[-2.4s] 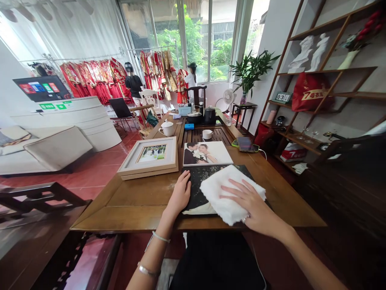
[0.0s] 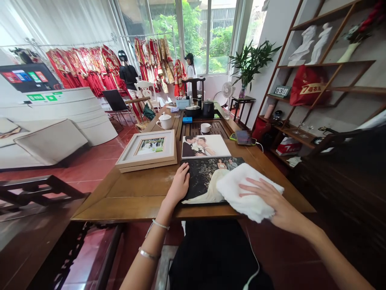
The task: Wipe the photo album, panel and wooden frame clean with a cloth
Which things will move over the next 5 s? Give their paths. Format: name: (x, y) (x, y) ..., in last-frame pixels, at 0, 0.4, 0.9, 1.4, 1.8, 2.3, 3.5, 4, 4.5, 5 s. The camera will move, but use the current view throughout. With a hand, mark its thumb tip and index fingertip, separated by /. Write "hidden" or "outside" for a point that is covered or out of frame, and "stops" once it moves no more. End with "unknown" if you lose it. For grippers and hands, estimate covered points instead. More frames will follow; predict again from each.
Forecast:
white cloth: (249, 191) (233, 160) (220, 199) (217, 159) (214, 181) (223, 170) (235, 190) (236, 162) (257, 203) (238, 160)
left hand: (188, 173)/(191, 166) (188, 173)/(191, 167) (188, 173)/(191, 166) (188, 173)/(191, 166) (188, 174)/(192, 167) (188, 174)/(191, 166) (196, 178)/(189, 165) stops
right hand: (260, 209)/(239, 197) (234, 173)/(222, 161) (243, 216)/(211, 207) (221, 173)/(209, 161) (228, 199)/(204, 187) (231, 184)/(214, 172) (245, 207)/(223, 196) (239, 174)/(225, 161) (260, 220)/(239, 200) (241, 172)/(229, 161)

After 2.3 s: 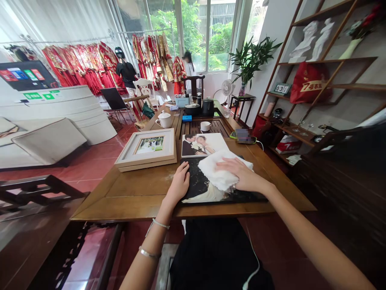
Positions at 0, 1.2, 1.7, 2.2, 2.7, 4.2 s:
white cloth: (224, 169) (237, 189) (237, 160) (259, 202) (239, 158) (225, 188)
left hand: (188, 172)/(192, 165) (196, 177)/(190, 164) stops
right hand: (232, 183)/(215, 171) (247, 206)/(224, 195) (240, 172)/(225, 160) (261, 219)/(240, 199) (242, 170)/(230, 159) (236, 207)/(212, 190)

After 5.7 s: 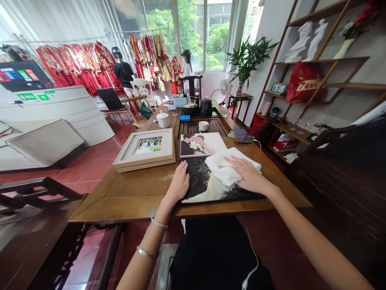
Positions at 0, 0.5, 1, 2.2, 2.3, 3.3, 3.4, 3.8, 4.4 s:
white cloth: (232, 166) (216, 183) (218, 168) (241, 167) (239, 160) (236, 163) (233, 157) (240, 174) (242, 167)
right hand: (240, 181)/(220, 168) (231, 199)/(205, 189) (229, 181)/(210, 171) (249, 182)/(229, 169) (244, 173)/(229, 162) (241, 175)/(227, 164) (238, 170)/(225, 157) (247, 189)/(228, 176) (250, 180)/(231, 168)

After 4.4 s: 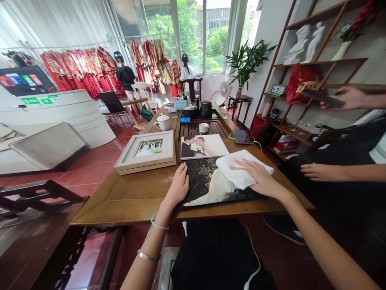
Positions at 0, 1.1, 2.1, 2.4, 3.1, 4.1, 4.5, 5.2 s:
white cloth: (242, 168) (241, 172) (237, 186) (232, 160) (234, 188) (226, 197) (232, 162) (231, 191)
right hand: (251, 182)/(232, 170) (249, 187)/(230, 174) (244, 200)/(228, 188) (237, 173)/(222, 161) (243, 203)/(226, 193) (246, 214)/(217, 203) (241, 177)/(223, 166) (247, 206)/(222, 195)

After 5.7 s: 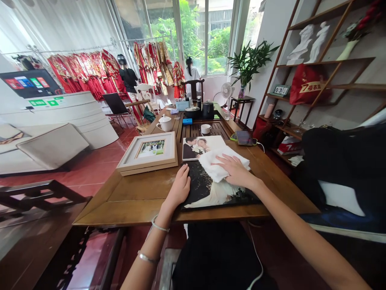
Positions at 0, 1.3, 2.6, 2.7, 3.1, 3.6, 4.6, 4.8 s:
white cloth: (223, 163) (205, 168) (245, 175) (252, 187) (245, 172) (239, 165) (227, 160) (220, 177)
left hand: (189, 177)/(191, 167) (182, 170)/(184, 162) (195, 178)/(189, 167) stops
right hand: (229, 178)/(211, 166) (212, 182)/(195, 172) (258, 193)/(235, 179) (265, 205)/(239, 191) (255, 186)/(236, 173) (246, 181)/(228, 168) (231, 174)/(217, 162) (232, 192)/(211, 180)

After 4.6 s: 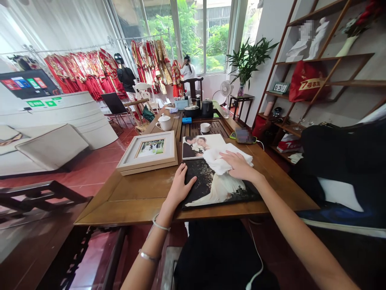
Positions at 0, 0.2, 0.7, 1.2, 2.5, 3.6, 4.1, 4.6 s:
white cloth: (226, 159) (220, 175) (242, 184) (221, 163) (213, 178) (205, 171) (218, 199) (241, 163)
left hand: (194, 177)/(189, 166) (194, 177)/(189, 166) (194, 177)/(189, 166) (187, 174)/(189, 166) (186, 175)/(190, 166) (178, 168)/(183, 164) (190, 173)/(188, 168) (192, 175)/(189, 166)
right hand: (230, 172)/(216, 160) (231, 190)/(210, 178) (255, 201)/(232, 189) (227, 178)/(210, 165) (224, 195)/(201, 182) (211, 186)/(192, 175) (239, 217)/(210, 208) (254, 180)/(233, 168)

